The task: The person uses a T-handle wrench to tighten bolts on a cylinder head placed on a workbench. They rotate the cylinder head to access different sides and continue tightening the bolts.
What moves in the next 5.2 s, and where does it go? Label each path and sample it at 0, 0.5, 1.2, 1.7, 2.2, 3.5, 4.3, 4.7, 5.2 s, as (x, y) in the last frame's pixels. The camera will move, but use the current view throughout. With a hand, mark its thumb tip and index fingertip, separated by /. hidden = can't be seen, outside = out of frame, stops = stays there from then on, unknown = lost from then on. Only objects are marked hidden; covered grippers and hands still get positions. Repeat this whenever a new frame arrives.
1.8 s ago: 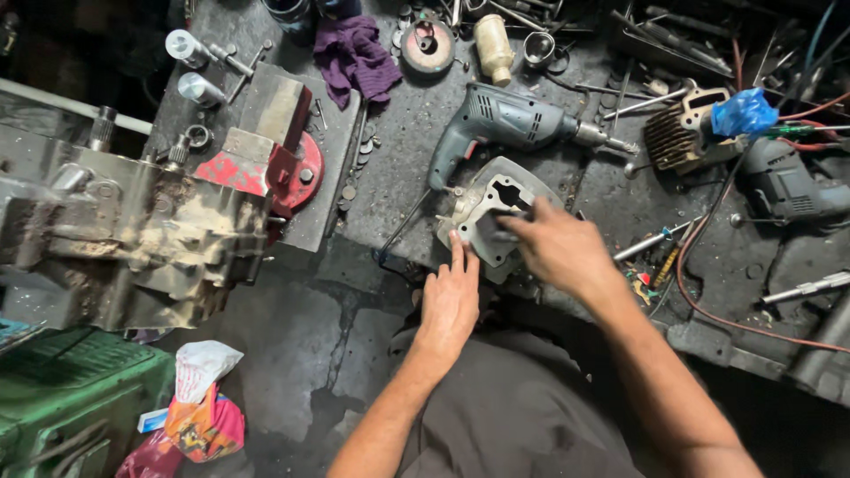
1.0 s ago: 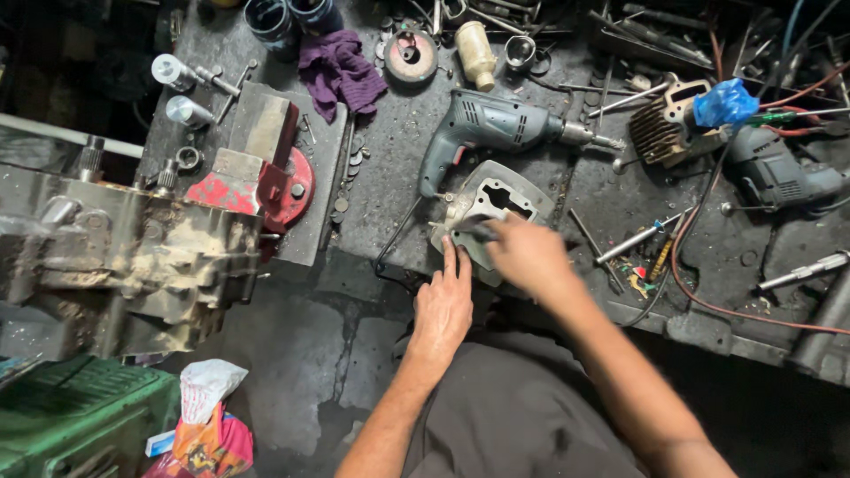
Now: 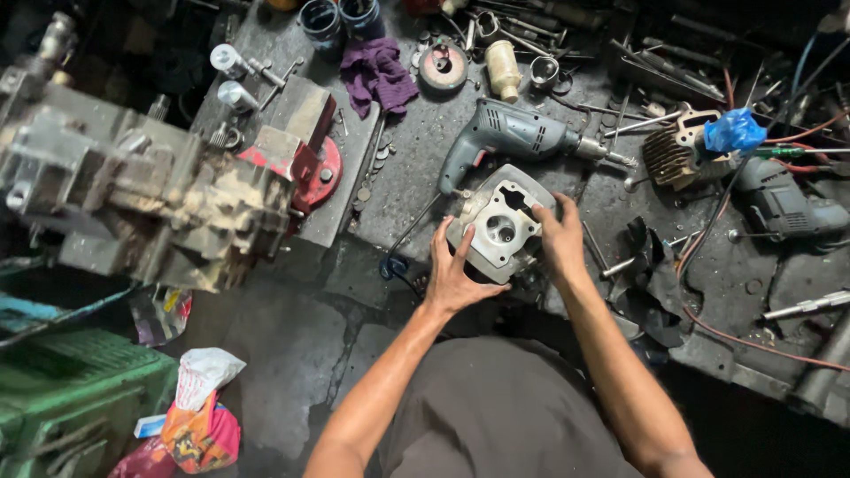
silver cylinder head: (503, 226) (576, 304) (579, 350) (579, 350) (541, 337) (532, 334) (531, 314) (531, 314) (531, 288)
left hand: (508, 289)/(471, 224) (502, 356)/(464, 251) (488, 430)/(480, 294) (494, 424)/(485, 308) (473, 363)/(468, 295) (526, 389)/(478, 312) (512, 418)/(486, 330) (507, 424)/(497, 349) (508, 375)/(493, 298)
right hand: (542, 206)/(554, 194) (670, 230)/(621, 199) (683, 291)/(635, 256) (686, 295)/(630, 266) (620, 266)/(572, 260) (580, 290)/(535, 266) (588, 289)/(554, 223) (597, 292)/(564, 216) (585, 259)/(548, 199)

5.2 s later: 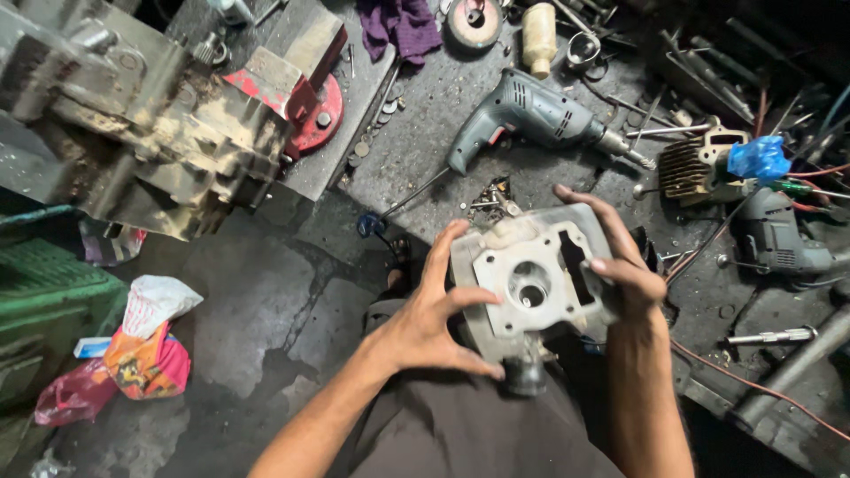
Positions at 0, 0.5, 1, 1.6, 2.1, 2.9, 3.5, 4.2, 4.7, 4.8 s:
silver cylinder head: (535, 288) (499, 233) (499, 230) (501, 232) (501, 232) (501, 232) (499, 226) (501, 208) (501, 201) (504, 208)
T-handle wrench with blue tip: (672, 256) (672, 256) (672, 256) (672, 256) (641, 274) (592, 294) (495, 227) (457, 109) (467, 115) (471, 116)
dark abrasive cloth: (652, 263) (652, 263) (650, 296) (752, 324) (729, 318) stops
left hand: (494, 372)/(495, 294) (484, 291)/(469, 228) (485, 287)/(456, 234) (485, 287)/(459, 233) (478, 292)/(457, 240) (445, 246)/(436, 226) (445, 220)/(439, 202) (464, 201)/(469, 198) stops
right hand: (600, 269)/(569, 195) (539, 204)/(535, 157) (611, 271)/(640, 250) (665, 292)/(687, 280) (593, 276)/(611, 267) (549, 287)/(554, 264) (516, 268)/(506, 235) (507, 257)/(511, 234) (508, 241)/(503, 243) (510, 236)/(500, 239)

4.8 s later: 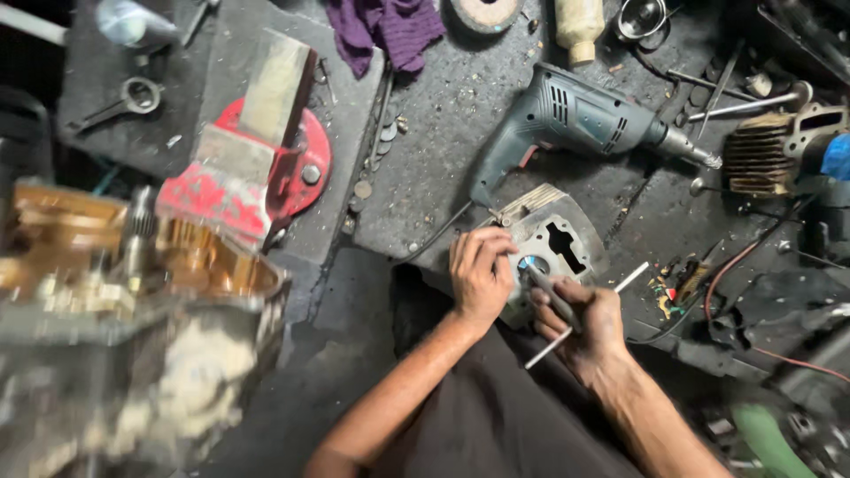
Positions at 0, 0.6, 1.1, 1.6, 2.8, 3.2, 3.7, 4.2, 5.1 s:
T-handle wrench with blue tip: (551, 295) (560, 299) (536, 287) (549, 278) (540, 275) (549, 280) (539, 271) (549, 274) (549, 276)
right hand: (556, 279)/(542, 275) (610, 300)/(627, 249) (577, 334)/(553, 324) (575, 274)/(580, 285) (575, 347)/(553, 331) (576, 297)/(582, 277) (570, 333)/(545, 328) (586, 295)/(599, 256) (548, 283)/(559, 262)

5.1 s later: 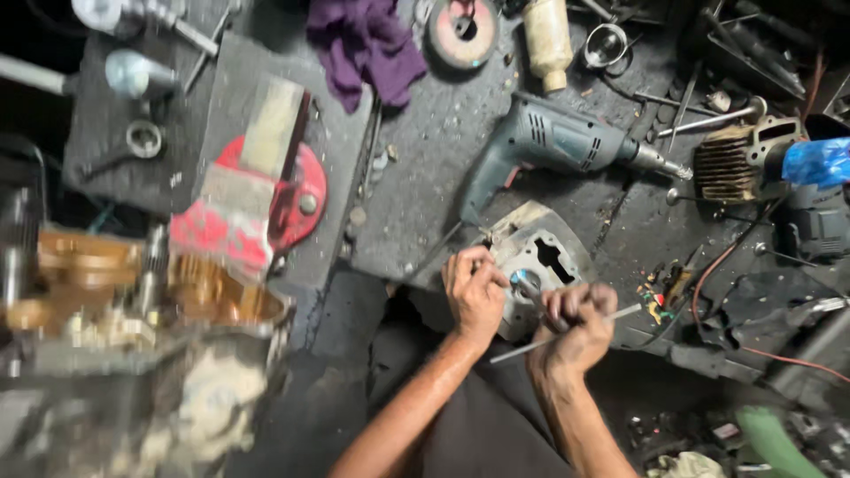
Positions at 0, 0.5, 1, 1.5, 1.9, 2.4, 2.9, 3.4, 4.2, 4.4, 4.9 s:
T-handle wrench with blue tip: (543, 305) (531, 303) (545, 310) (531, 300) (538, 297) (537, 302) (536, 288) (535, 298) (557, 305) (540, 295) (542, 290)
right hand: (543, 312)/(552, 292) (556, 345)/(542, 335) (554, 306)/(563, 289) (554, 344)/(515, 336) (535, 313)/(536, 270) (586, 365)/(536, 341) (562, 293)/(564, 295) (577, 364)/(535, 341) (611, 311)/(649, 278) (561, 352)/(544, 333) (549, 335)/(546, 313)

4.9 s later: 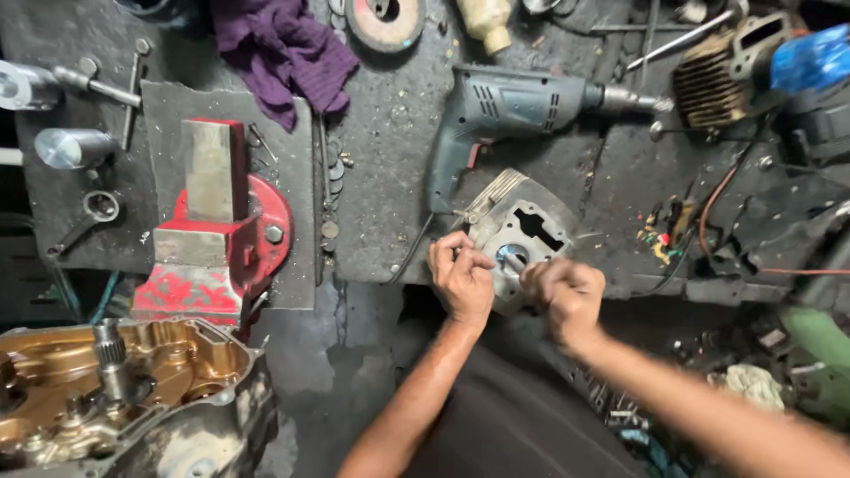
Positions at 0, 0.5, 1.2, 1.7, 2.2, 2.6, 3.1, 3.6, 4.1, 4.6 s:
left hand: (481, 256)/(485, 262) (474, 257)/(482, 262) (475, 252)/(484, 258) (474, 258)/(481, 261) (469, 247)/(478, 249) (469, 250)/(479, 252) (468, 249)/(477, 251) (471, 247)/(479, 248) (469, 248)/(477, 252) (470, 245)/(478, 244)
right hand: (541, 319)/(534, 298) (584, 332)/(530, 303) (553, 289)/(564, 256) (554, 319)/(526, 314) (561, 259)/(562, 247) (577, 279)/(592, 237) (568, 329)/(544, 317) (542, 284)/(555, 239) (570, 322)/(543, 309) (529, 276)/(539, 235)

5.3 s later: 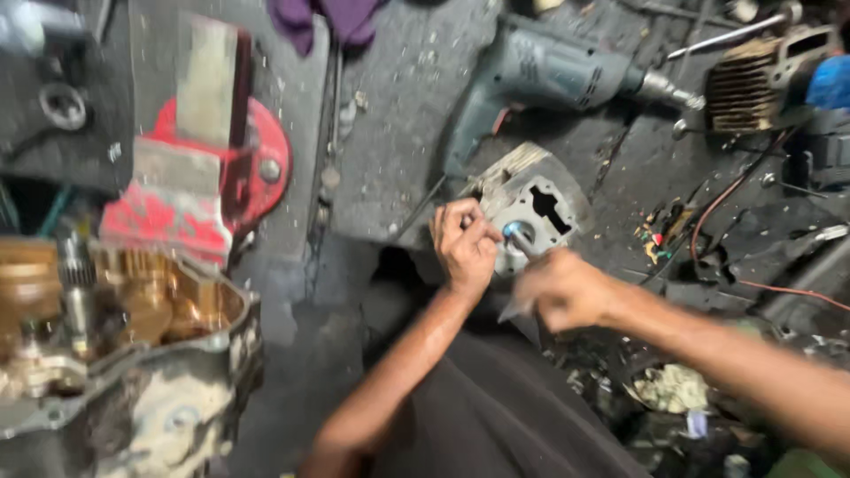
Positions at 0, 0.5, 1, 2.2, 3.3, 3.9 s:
T-handle wrench with blue tip: (526, 250) (541, 266) (531, 246) (545, 269) (552, 270) (530, 244)
left hand: (489, 235)/(495, 237) (486, 231)/(494, 235) (493, 228)/(493, 233) (490, 228)/(494, 235) (484, 215)/(496, 221) (489, 223)/(496, 229)
right hand: (532, 314)/(532, 306) (585, 318)/(567, 285) (546, 285)/(549, 296) (557, 264)/(562, 244) (601, 280)/(634, 237) (532, 304)/(524, 284)

